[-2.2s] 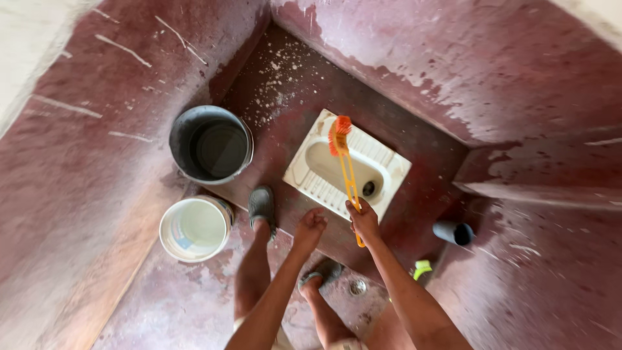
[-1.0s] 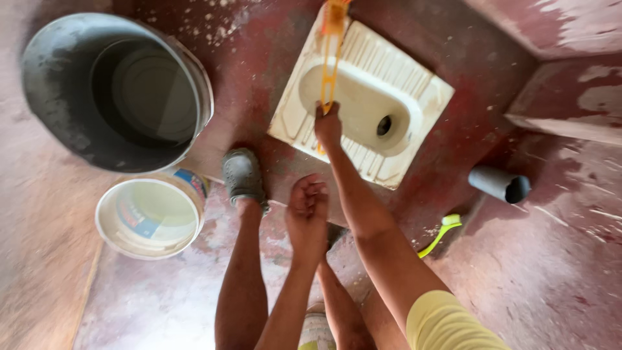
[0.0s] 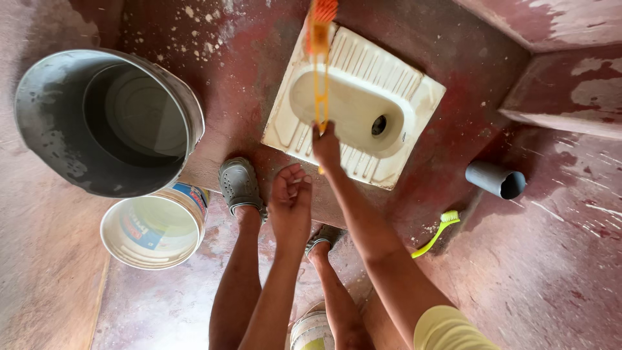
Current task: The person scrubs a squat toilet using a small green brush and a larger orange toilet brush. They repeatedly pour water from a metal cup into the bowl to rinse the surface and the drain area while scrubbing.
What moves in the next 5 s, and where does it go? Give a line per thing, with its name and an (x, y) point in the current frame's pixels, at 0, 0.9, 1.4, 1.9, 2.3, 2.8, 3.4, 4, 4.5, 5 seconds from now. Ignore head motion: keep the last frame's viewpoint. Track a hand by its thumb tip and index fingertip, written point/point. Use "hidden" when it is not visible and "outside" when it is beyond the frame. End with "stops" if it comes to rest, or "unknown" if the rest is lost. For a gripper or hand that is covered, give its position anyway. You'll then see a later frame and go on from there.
orange toilet brush: (321, 78) (339, 195) (440, 238) (435, 247) (407, 225) (349, 119) (353, 87) (318, 118) (365, 117) (339, 107)
grey cup with handle: (495, 180) (495, 180) (495, 180) (499, 183) (387, 187) (279, 148) (258, 65) (266, 43) (271, 47) (296, 49)
left hand: (308, 181)/(301, 168) (390, 214)/(385, 203) (493, 243)/(504, 228) (510, 195)/(504, 190) (419, 222)/(410, 210) (303, 179)/(286, 170) (288, 89)/(288, 89) (296, 64)/(296, 63) (301, 64)/(300, 65) (314, 78)/(307, 62)
right hand: (316, 134)/(321, 136) (342, 247)/(349, 243) (421, 271)/(423, 276) (421, 282)/(422, 286) (396, 269)/(399, 270) (353, 175)/(362, 166) (345, 140)/(357, 131) (320, 153)/(328, 146) (350, 156)/(363, 151) (333, 143)/(345, 139)

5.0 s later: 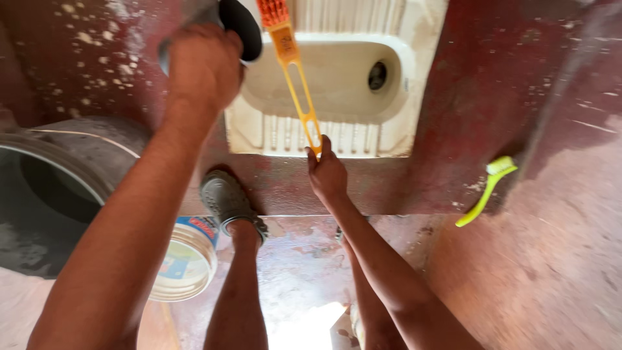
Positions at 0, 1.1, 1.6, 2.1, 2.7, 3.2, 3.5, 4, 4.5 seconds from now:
orange toilet brush: (299, 87) (307, 83) (330, 90) (353, 81) (367, 103) (370, 100) (288, 86) (269, 83) (273, 82)
grey cup with handle: (214, 37) outside outside outside outside outside outside outside outside
left hand: (237, 68)/(217, 50) (238, 34)/(231, 23) outside outside outside outside outside outside outside
right hand: (309, 136)/(323, 124) (319, 143)/(334, 134) (326, 140)/(345, 131) (328, 136)/(345, 135) (333, 142)/(349, 142) (347, 144)/(363, 142) (304, 141)/(323, 133) (291, 142)/(309, 132) (283, 144)/(304, 129)

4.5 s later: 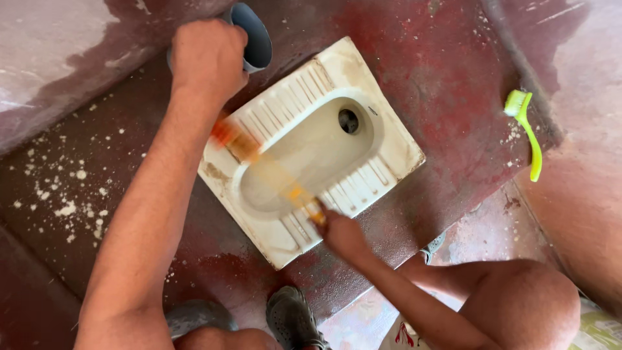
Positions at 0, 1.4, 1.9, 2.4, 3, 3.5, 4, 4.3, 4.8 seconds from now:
orange toilet brush: (277, 178) (384, 96) (391, 135) (385, 110) (409, 86) (408, 83) (413, 137) (389, 162) (358, 197)
grey cup with handle: (225, 44) (267, 33) (277, 25) (294, 27) (288, 23) (287, 31) (291, 45) (303, 45) (316, 53)
left hand: (233, 69)/(234, 56) (274, 57)/(272, 37) (285, 47)/(288, 35) (300, 47)/(302, 34) (296, 50)/(297, 38) (293, 55)/(294, 45) (297, 60)/(301, 53) (305, 63)/(306, 55) (319, 70)/(324, 55)
right hand: (316, 219)/(324, 195) (390, 146)/(405, 128) (428, 181)/(438, 165) (422, 136)/(424, 114) (453, 92)/(451, 80) (450, 87)/(453, 69) (442, 160)/(449, 149) (412, 186)/(426, 184) (383, 221)/(399, 228)

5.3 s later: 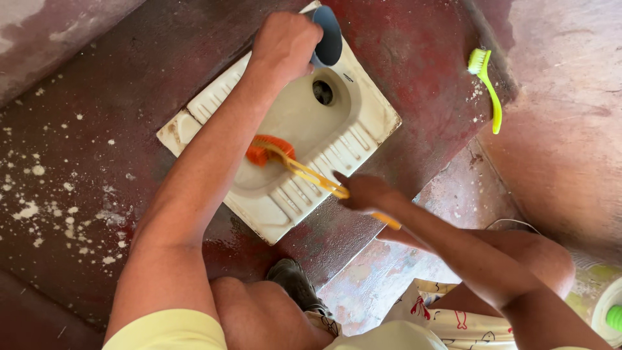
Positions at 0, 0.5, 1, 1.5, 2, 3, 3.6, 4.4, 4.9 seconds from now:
orange toilet brush: (318, 180) (311, 184) (313, 192) (380, 149) (367, 181) (399, 193) (401, 194) (436, 175) (435, 190)
grey cup with handle: (303, 39) (301, 44) (301, 50) (271, 118) (212, 185) (293, 181) (310, 177) (352, 108) (373, 86)
left hand: (303, 65)/(306, 46) (302, 64)/(309, 48) (305, 71)/(311, 55) (279, 133)/(286, 123) (225, 202)/(231, 191) (304, 195)/(289, 177) (317, 193)/(306, 172) (373, 135)/(376, 116) (393, 109)/(394, 107)
right hand: (338, 204)/(332, 176) (320, 196)/(323, 180) (301, 198)/(304, 180) (364, 143)/(372, 144) (344, 189)/(356, 187) (389, 214)/(395, 198) (392, 224)/(399, 202) (427, 187)/(436, 165) (420, 190)/(432, 167)

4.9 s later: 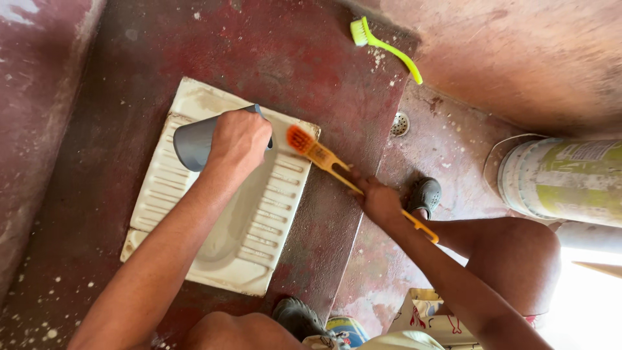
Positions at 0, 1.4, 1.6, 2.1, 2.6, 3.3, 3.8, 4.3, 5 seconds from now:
orange toilet brush: (356, 182) (301, 154) (305, 150) (276, 130) (281, 159) (287, 186) (265, 231) (225, 216) (271, 180)
grey cup with handle: (220, 138) (187, 168) (178, 166) (160, 180) (138, 198) (131, 214) (102, 216) (94, 220) (205, 262)
left hand: (254, 144)/(253, 142) (209, 181)/(190, 181) (201, 178)/(182, 179) (183, 191)/(163, 194) (162, 205)/(143, 211) (153, 219)/(133, 220) (125, 221)/(102, 223) (120, 226)/(97, 238) (191, 238)/(182, 256)
right hand: (343, 189)/(343, 162) (301, 164)/(301, 135) (302, 160)/(299, 134) (270, 143)/(255, 128) (268, 170)/(276, 159) (264, 202)/(270, 187) (251, 248)/(250, 231) (217, 236)/(221, 226) (267, 190)/(276, 178)

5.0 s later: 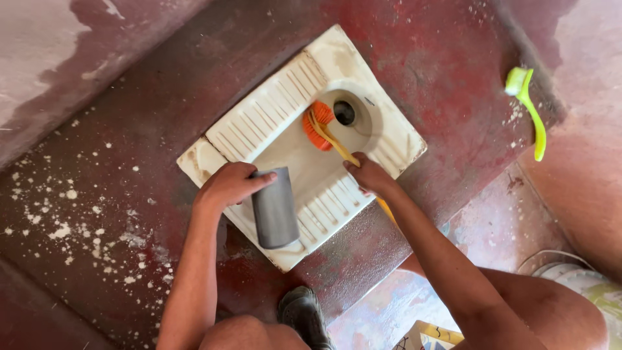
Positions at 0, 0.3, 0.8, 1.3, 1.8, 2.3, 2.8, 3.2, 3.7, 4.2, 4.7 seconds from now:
orange toilet brush: (350, 158) (348, 169) (285, 217) (293, 165) (301, 169) (313, 145) (307, 139) (334, 134) (304, 203) (315, 216) (310, 229)
grey cup with handle: (274, 207) (262, 208) (208, 189) (228, 176) (236, 171) (250, 167) (242, 149) (250, 149) (229, 128) (221, 128) (222, 132)
left hand: (274, 179)/(253, 191) (239, 168)/(231, 194) (159, 150)/(164, 172) (178, 139)/(187, 164) (188, 133)/(194, 159) (206, 137)/(213, 156) (198, 129)/(205, 140) (208, 131)/(213, 144) (209, 139)/(202, 146) (199, 133)/(195, 141) (202, 130)/(198, 140)
right hand: (344, 166)/(353, 159) (342, 157)/(347, 154) (276, 206)/(294, 186) (293, 149)/(308, 139) (296, 153)/(316, 144) (301, 137)/(318, 132) (308, 120)/(317, 119) (335, 115)/(332, 122) (295, 206)/(306, 179) (298, 201)/(294, 205) (300, 230)/(300, 208)

